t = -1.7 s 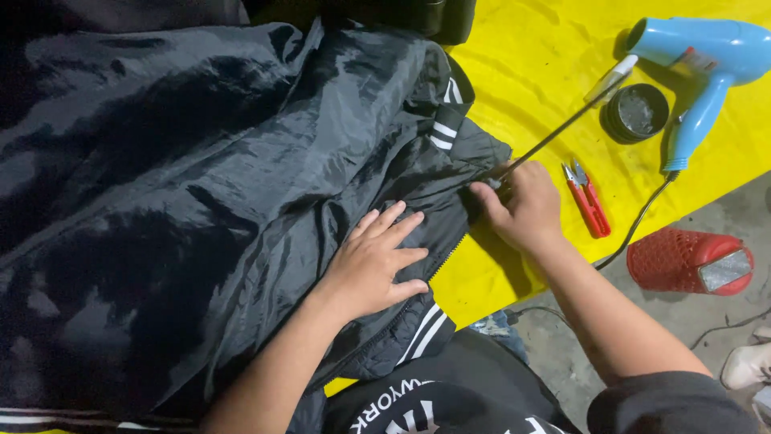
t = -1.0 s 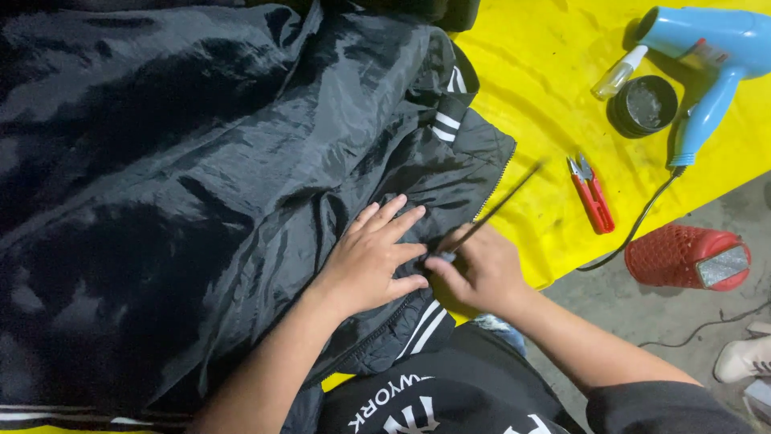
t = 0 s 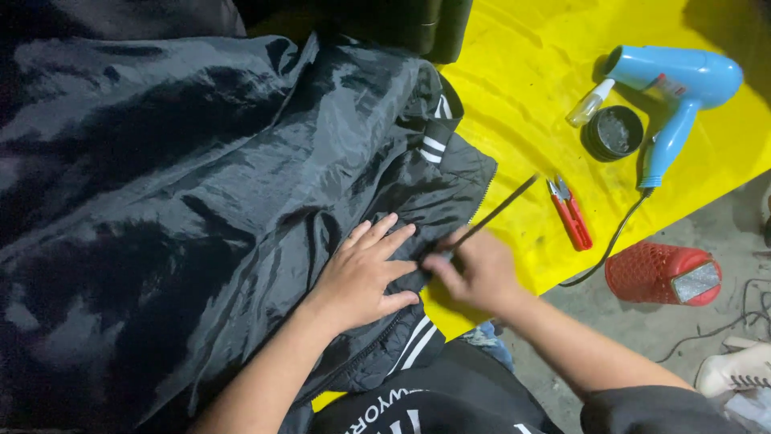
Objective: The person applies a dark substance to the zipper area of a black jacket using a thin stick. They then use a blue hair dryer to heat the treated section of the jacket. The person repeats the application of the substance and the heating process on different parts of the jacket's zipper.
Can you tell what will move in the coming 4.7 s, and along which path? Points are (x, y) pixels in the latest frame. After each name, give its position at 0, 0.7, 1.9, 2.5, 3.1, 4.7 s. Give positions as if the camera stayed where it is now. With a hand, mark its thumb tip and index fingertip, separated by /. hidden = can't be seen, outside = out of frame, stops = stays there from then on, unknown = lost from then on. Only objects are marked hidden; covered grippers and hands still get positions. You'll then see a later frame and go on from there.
black jacket with white-striped trim: (223, 223) (223, 223) (218, 247) (201, 250) (203, 254) (242, 161)
thin stick with dark swab tip: (482, 223) (550, 147) (483, 315) (593, 316) (568, 229) hidden
left hand: (414, 298)/(413, 267) (418, 300)/(414, 267) (373, 329)/(372, 330) (261, 391)/(276, 375) (362, 355)/(377, 334) (61, 350)/(68, 368)
right hand: (422, 262)/(437, 248) (459, 204)/(478, 192) (444, 275)/(443, 267) (533, 282)/(528, 275) (540, 147)/(541, 149) unknown

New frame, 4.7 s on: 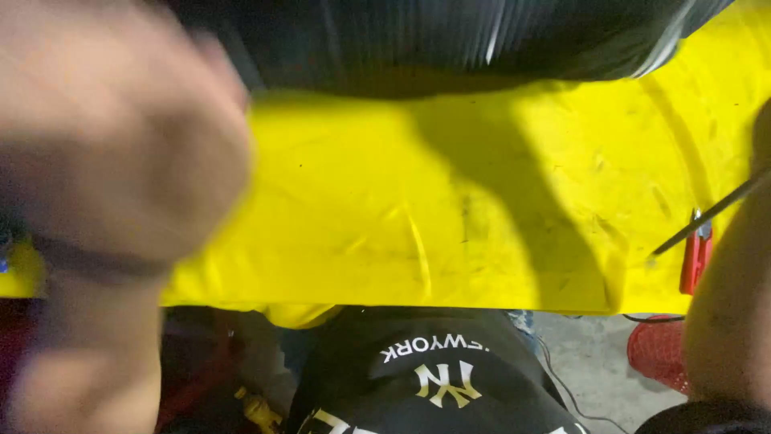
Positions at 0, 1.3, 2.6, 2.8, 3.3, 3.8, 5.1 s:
black jacket with white-striped trim: (422, 36) (356, 129) (349, 129) (338, 106) stops
thin stick with dark swab tip: hidden (617, 183) (564, 177) (618, 158) (600, 164) (569, 185) (597, 160)
left hand: (231, 126)/(232, 147) (455, 216)/(467, 207) (451, 220)/(457, 213) (434, 222)/(449, 215) (432, 223)/(435, 222) (424, 229)/(437, 226) (415, 231)/(421, 226)

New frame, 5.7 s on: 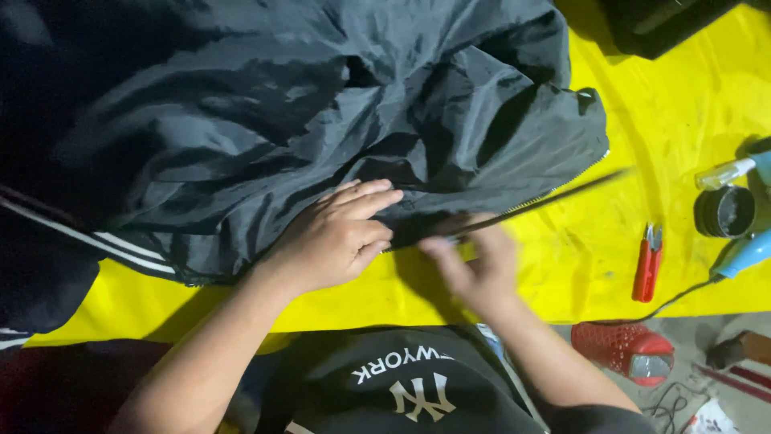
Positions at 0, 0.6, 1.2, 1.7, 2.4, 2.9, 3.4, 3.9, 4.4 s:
thin stick with dark swab tip: (530, 207) outside outside outside outside (510, 189) (563, 153) (515, 186) (470, 215)
left hand: (385, 244)/(392, 239) (388, 239)/(393, 240) (389, 244)/(394, 243) (388, 245)/(395, 242) (395, 243)/(400, 242) (385, 245)/(389, 245) (333, 260)/(340, 253) (330, 257)/(340, 254) (279, 259)/(285, 254)
right hand: (420, 237)/(443, 230) (733, 207)/(748, 206) (766, 207)/outside outside outside (433, 215)/(433, 203) (443, 208)/(445, 203) (434, 230)/(445, 227) (397, 245)/(409, 244)

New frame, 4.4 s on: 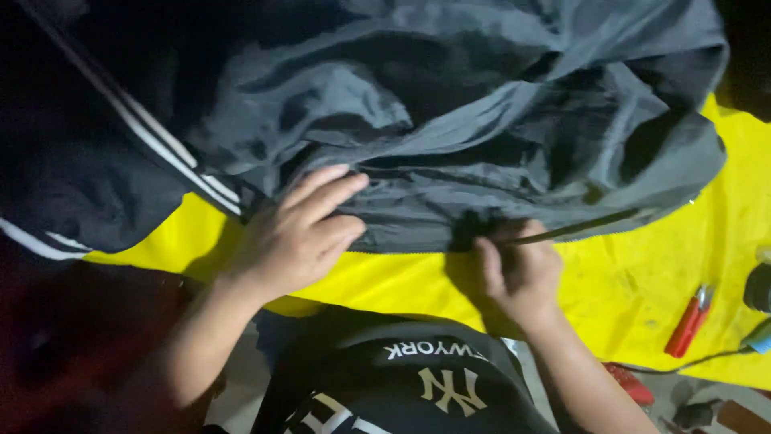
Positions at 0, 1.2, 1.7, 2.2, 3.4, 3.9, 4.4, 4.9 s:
thin stick with dark swab tip: (560, 231) (514, 246) (471, 258) (426, 259) (394, 264) (356, 246) (344, 249) (331, 236)
left hand: (359, 229)/(367, 226) (319, 235)/(319, 236) (304, 223)/(311, 226) (289, 229)/(289, 230) (268, 224)/(276, 222) (264, 223)/(274, 223) (253, 223)/(271, 224) (254, 220)/(276, 224)
right hand: (473, 243)/(483, 244) (426, 252)/(440, 252) (391, 254)/(403, 250) (355, 261)/(365, 255) (326, 268)/(339, 263) (307, 259)/(317, 251) (302, 263)/(311, 255) (304, 269)/(319, 264)

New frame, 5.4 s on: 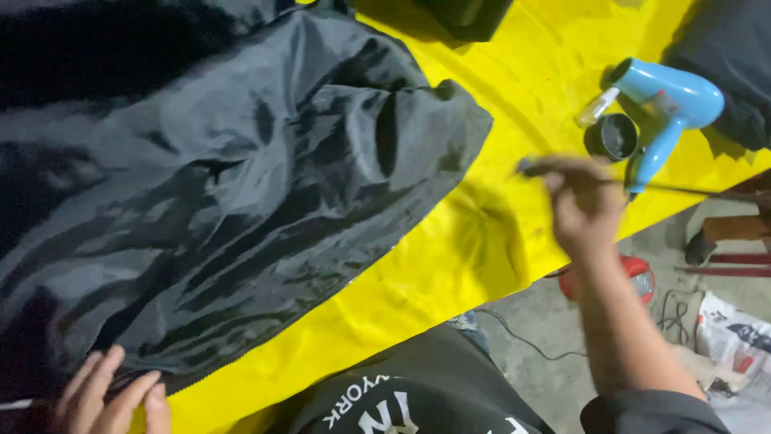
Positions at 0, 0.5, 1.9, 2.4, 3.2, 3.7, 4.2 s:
thin stick with dark swab tip: (632, 184) (683, 108) (468, 162) (471, 154) (423, 196) (433, 193) (494, 128)
left hand: (153, 384)/(156, 374) (262, 358)/(266, 349) (318, 291)/(331, 269) (319, 291)/(332, 269) (319, 292)/(332, 269) (320, 291)/(333, 270) (328, 292)/(332, 268)
right hand: (551, 174)/(549, 170) (633, 132)/(630, 125) (401, 219)/(413, 215) (399, 208)/(418, 208) (368, 244)/(383, 238) (380, 240)/(395, 234) (510, 162)/(509, 172)

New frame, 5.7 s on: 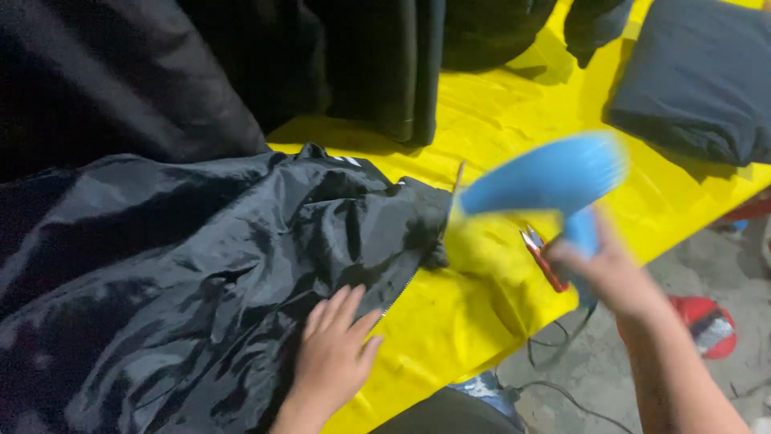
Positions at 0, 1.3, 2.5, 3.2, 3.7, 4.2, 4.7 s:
black jacket with white-striped trim: (181, 295) (173, 302) (163, 305) (209, 332) (199, 335) (195, 335) (183, 351)
blue hair dryer: (554, 187) (419, 280) (400, 300) (303, 378) outside outside outside
left hand: (379, 336)/(376, 312) (351, 286)/(348, 269) (324, 303)/(328, 300) outside/(222, 430) outside outside outside
right hand: (552, 251)/(562, 217) (474, 320)/(479, 282) (466, 335)/(466, 300) (422, 380)/(429, 346) (398, 413)/(386, 361) outside/(349, 410) outside/(369, 398)

